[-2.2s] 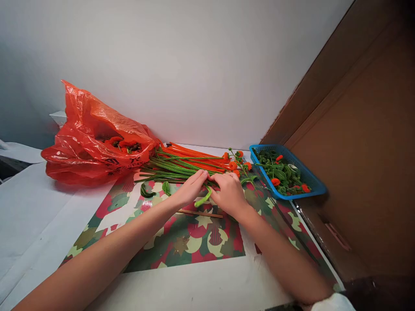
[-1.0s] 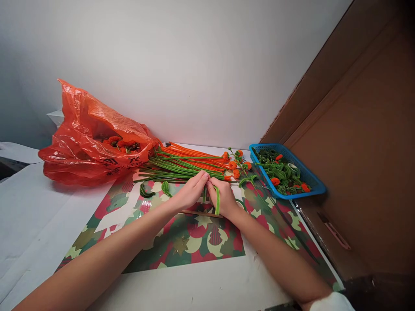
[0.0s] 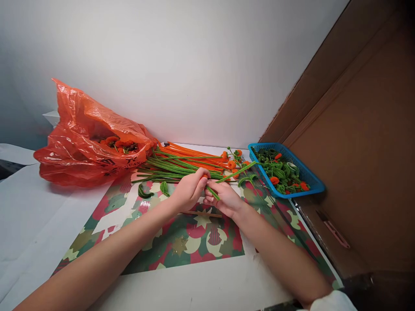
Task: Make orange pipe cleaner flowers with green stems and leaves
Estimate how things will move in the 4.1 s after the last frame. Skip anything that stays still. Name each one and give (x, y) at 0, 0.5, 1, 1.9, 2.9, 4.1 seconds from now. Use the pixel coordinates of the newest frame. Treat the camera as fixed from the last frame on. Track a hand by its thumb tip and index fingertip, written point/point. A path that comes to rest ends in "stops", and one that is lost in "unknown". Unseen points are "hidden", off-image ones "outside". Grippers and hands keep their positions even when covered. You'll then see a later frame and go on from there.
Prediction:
orange pipe cleaner flower with green stem: (210, 183) (212, 174) (211, 175) (212, 178) (212, 180) (214, 177)
right hand: (202, 179)/(209, 188) (214, 176)/(213, 181) (209, 174)/(215, 187) (209, 181)/(212, 183) (207, 183)/(215, 190) (212, 172)/(217, 182)

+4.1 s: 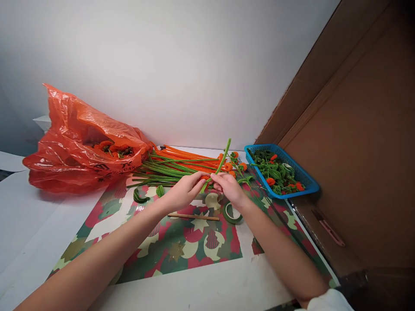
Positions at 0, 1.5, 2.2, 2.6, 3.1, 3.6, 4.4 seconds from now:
left hand: (208, 180)/(211, 183) (207, 186)/(206, 192) (207, 178)/(206, 179) (207, 175)/(204, 179) (208, 177)/(204, 181) (207, 178)/(204, 183) (207, 176)/(205, 179)
right hand: (208, 175)/(214, 184) (210, 176)/(209, 176) (207, 179)/(208, 177) (208, 178)/(208, 178) (208, 182)/(205, 185) (210, 183)/(202, 189) (209, 179)/(210, 174)

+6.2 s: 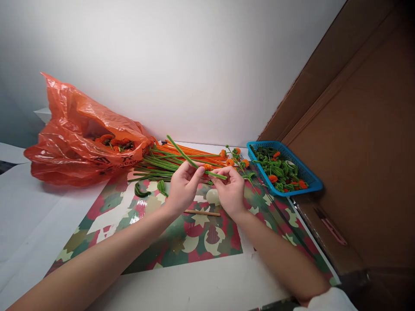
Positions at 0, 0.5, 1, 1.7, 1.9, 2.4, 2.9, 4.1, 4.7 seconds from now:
orange pipe cleaner flower with green stem: (207, 171) (208, 172) (206, 171) (205, 172) (205, 173) (206, 172) (203, 173) (211, 183) (209, 173)
left hand: (208, 167)/(204, 168) (205, 172)/(204, 170) (206, 165)/(201, 167) (207, 165)/(201, 169) (208, 167)/(200, 171) (202, 171)/(200, 172) (205, 167)/(199, 169) (217, 187)/(217, 188) (212, 173)/(209, 174)
right hand: (210, 175)/(217, 178) (207, 175)/(218, 177) (210, 175)/(209, 178) (208, 177)/(206, 178) (209, 180)/(203, 180) (207, 175)/(208, 181) (207, 174)/(211, 177) (212, 172)/(214, 176) (212, 171)/(211, 173)

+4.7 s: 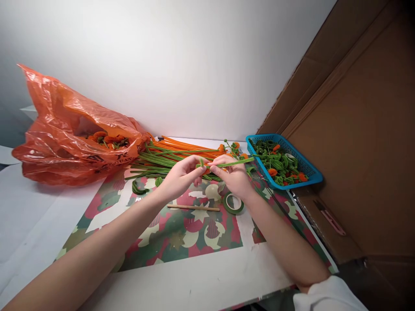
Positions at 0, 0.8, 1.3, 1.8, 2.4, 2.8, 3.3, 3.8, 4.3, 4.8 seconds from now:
left hand: (210, 168)/(207, 169) (209, 171)/(205, 168) (211, 172)/(206, 168) (210, 170)/(204, 165) (205, 160)/(193, 165) (208, 162)/(202, 168) (207, 161)/(201, 170) (203, 165)/(198, 168) (208, 164)/(209, 161) (212, 166)/(209, 168)
right hand: (210, 167)/(209, 169) (206, 175)/(210, 168) (212, 176)/(207, 175) (215, 172)/(201, 170) (212, 167)/(210, 169) (214, 171)/(209, 174) (210, 168)/(211, 173) (206, 168)/(210, 172) (211, 169)/(209, 172) (212, 173)/(212, 179)

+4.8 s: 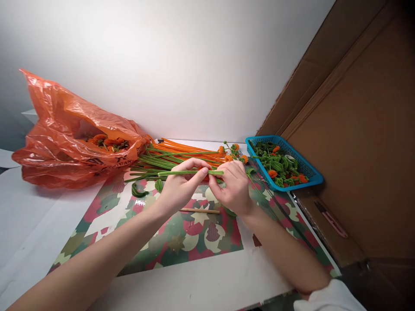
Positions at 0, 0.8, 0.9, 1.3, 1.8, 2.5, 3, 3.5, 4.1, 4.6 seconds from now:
orange pipe cleaner flower with green stem: (208, 173) (205, 167) (203, 170) (201, 178) (202, 186) (191, 211) (193, 197) (194, 202) (195, 206) (191, 208)
left hand: (211, 168)/(209, 170) (203, 167)/(207, 165) (200, 161)/(208, 162) (205, 162)/(209, 163) (205, 168)/(212, 171) (193, 218)/(203, 194) (194, 200)/(198, 196) (193, 202)/(198, 199) (195, 203)/(197, 211) (194, 198)/(198, 207)
right hand: (212, 175)/(212, 181) (214, 166)/(215, 171) (220, 160)/(218, 164) (209, 174)/(203, 172) (201, 181)/(206, 180) (192, 204)/(193, 201) (199, 209)/(197, 209) (202, 205)/(199, 206) (204, 206)/(201, 207) (197, 215)/(194, 216)

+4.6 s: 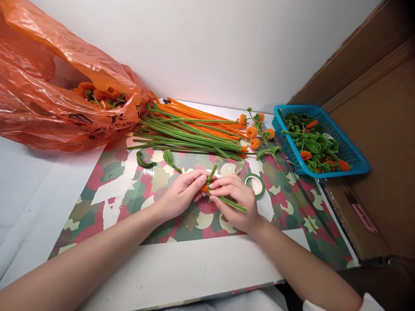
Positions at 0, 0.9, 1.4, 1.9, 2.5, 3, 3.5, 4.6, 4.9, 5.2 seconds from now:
orange pipe cleaner flower with green stem: (207, 187) (208, 187) (210, 187) (211, 184) (210, 184) (212, 181) (210, 183) (213, 179) stops
left hand: (210, 176)/(213, 185) (210, 179)/(219, 183) (211, 179)/(219, 184) (210, 179)/(210, 189) (211, 179)/(210, 191) (211, 178)/(218, 179) (210, 177)/(215, 185) (209, 180)/(215, 174) (211, 181)/(215, 175) (205, 185)/(219, 181)
right hand: (213, 196)/(210, 198) (215, 188)/(212, 193) (212, 189)/(215, 192) (218, 185)/(213, 186) (219, 185)/(210, 189) (214, 187)/(213, 189) (214, 187)/(213, 193) (213, 182)/(214, 188) (215, 184)/(214, 188) (209, 185)/(212, 188)

